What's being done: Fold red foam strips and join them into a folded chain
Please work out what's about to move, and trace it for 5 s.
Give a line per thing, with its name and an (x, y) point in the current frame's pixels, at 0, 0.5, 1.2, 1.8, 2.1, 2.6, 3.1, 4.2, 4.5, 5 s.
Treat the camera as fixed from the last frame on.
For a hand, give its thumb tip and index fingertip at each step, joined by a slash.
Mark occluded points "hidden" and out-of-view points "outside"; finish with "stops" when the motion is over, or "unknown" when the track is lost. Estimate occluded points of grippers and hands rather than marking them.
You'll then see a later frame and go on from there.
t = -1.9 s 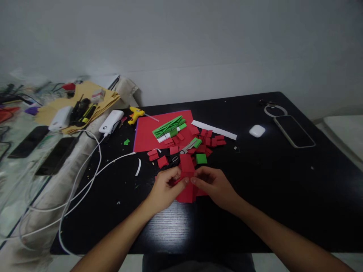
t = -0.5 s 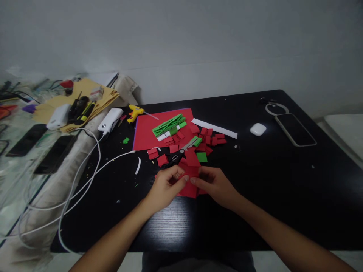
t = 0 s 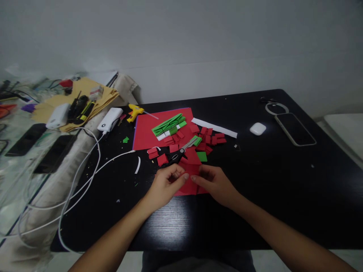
red creased foam strip: (191, 171) (192, 170) (191, 170) (190, 170) (190, 171) (189, 172) (190, 171) (201, 172) (199, 178) (189, 174)
left hand: (188, 174)/(184, 180) (189, 173)/(185, 178) (188, 173)/(185, 180) (188, 173)/(183, 180) (187, 173)/(184, 181) (187, 173)/(183, 181) (187, 172)/(184, 179) (185, 169)/(184, 169) (189, 171)/(191, 166) (184, 166)/(178, 172)
right hand: (188, 176)/(191, 180) (189, 175)/(191, 178) (189, 175)/(190, 179) (191, 173)/(191, 177) (190, 174)/(191, 178) (191, 173)/(191, 175) (192, 171)/(192, 175) (195, 172)/(201, 177) (192, 176)/(197, 186) (195, 162)/(186, 182)

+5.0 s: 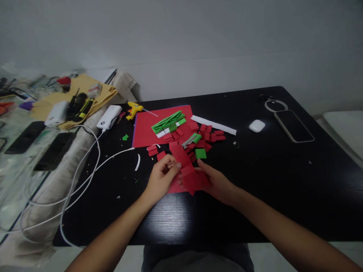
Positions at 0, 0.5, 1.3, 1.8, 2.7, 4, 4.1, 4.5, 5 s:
red creased foam strip: (188, 171) (185, 168) (187, 170) (186, 168) (190, 167) (190, 169) (189, 171) (192, 174) (189, 179)
left hand: (183, 163)/(178, 169) (182, 162)/(178, 163) (184, 166)/(180, 168) (184, 165)/(181, 169) (189, 174)/(186, 157) (182, 163)/(185, 160) (183, 164)/(185, 160) (183, 168)/(185, 171) (182, 169)/(188, 172)
right hand: (195, 159)/(185, 178) (188, 173)/(188, 175) (189, 171)/(189, 170) (191, 172)/(193, 164) (193, 167)/(190, 165) (191, 170)/(192, 164) (192, 169)/(191, 164) (195, 169)/(193, 169) (191, 173)/(190, 166)

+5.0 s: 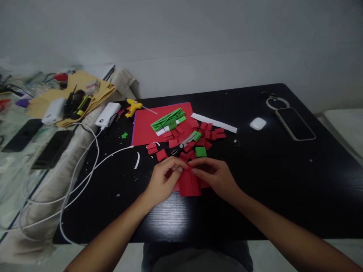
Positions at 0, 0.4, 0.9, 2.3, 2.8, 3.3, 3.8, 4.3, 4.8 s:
red creased foam strip: (189, 177) (187, 178) (186, 169) (187, 165) (188, 165) (189, 167) (188, 167) (189, 168) (188, 171)
left hand: (182, 167)/(188, 170) (185, 168)/(186, 166) (190, 174)/(190, 164) (189, 174)/(190, 158) (184, 169)/(188, 160) (184, 169)/(191, 162) (185, 169)/(189, 165) (185, 170)/(189, 166) (185, 170)/(186, 166)
right hand: (191, 171)/(190, 164) (192, 168)/(191, 164) (193, 162)/(195, 160) (196, 161)/(195, 152) (196, 161)/(195, 153) (192, 166)/(191, 158) (191, 167)/(189, 161) (193, 168)/(190, 166) (193, 167)/(189, 162)

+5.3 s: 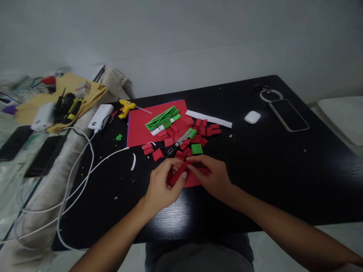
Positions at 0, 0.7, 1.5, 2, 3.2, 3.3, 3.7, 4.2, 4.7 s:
red creased foam strip: (181, 173) (187, 182) (186, 187) (186, 187) (189, 185) (189, 186) (191, 185) (190, 181) (186, 185)
left hand: (184, 172)/(183, 164) (178, 172)/(189, 170) (180, 175)/(182, 178) (179, 175)/(182, 178) (180, 176)/(179, 179) (181, 177)/(179, 180) (178, 170)/(180, 172) (181, 175)/(182, 167) (183, 169)/(182, 173)
right hand: (189, 166)/(185, 161) (186, 169)/(182, 165) (187, 175)/(181, 173) (187, 175)/(181, 174) (187, 175)/(182, 174) (186, 176)/(182, 174) (184, 173)/(184, 173) (186, 169)/(184, 165) (186, 174)/(185, 171)

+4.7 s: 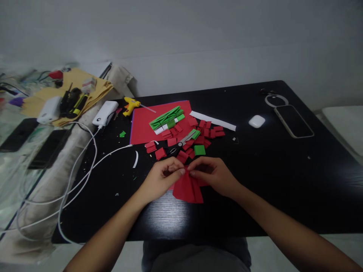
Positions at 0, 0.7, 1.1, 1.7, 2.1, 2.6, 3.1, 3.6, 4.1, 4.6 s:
left hand: (186, 169)/(184, 173) (186, 172)/(186, 176) (185, 174)/(184, 177) (183, 176)/(184, 178) (185, 177)/(184, 179) (183, 175)/(185, 175) (181, 183)/(190, 178) (181, 181)/(186, 175) (184, 177)/(186, 172) (186, 178)/(187, 172)
right hand: (189, 174)/(188, 171) (190, 173)/(187, 178) (190, 175)/(187, 179) (190, 176)/(186, 178) (190, 175)/(187, 178) (188, 179)/(189, 171) (189, 179)/(187, 174) (189, 176)/(187, 171) (189, 173)/(187, 168) (189, 172)/(188, 168)

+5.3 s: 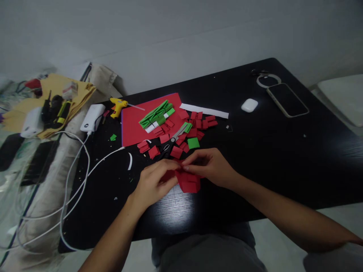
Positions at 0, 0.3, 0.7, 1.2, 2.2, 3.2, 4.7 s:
red creased foam strip: (187, 178) (187, 179) (187, 179) (189, 182) (187, 186) (184, 175) (188, 175)
left hand: (181, 176)/(182, 169) (179, 175)/(180, 169) (173, 171)/(178, 164) (176, 175)/(181, 175) (175, 180)/(180, 179) (177, 171)/(178, 163) (176, 172)/(181, 166)

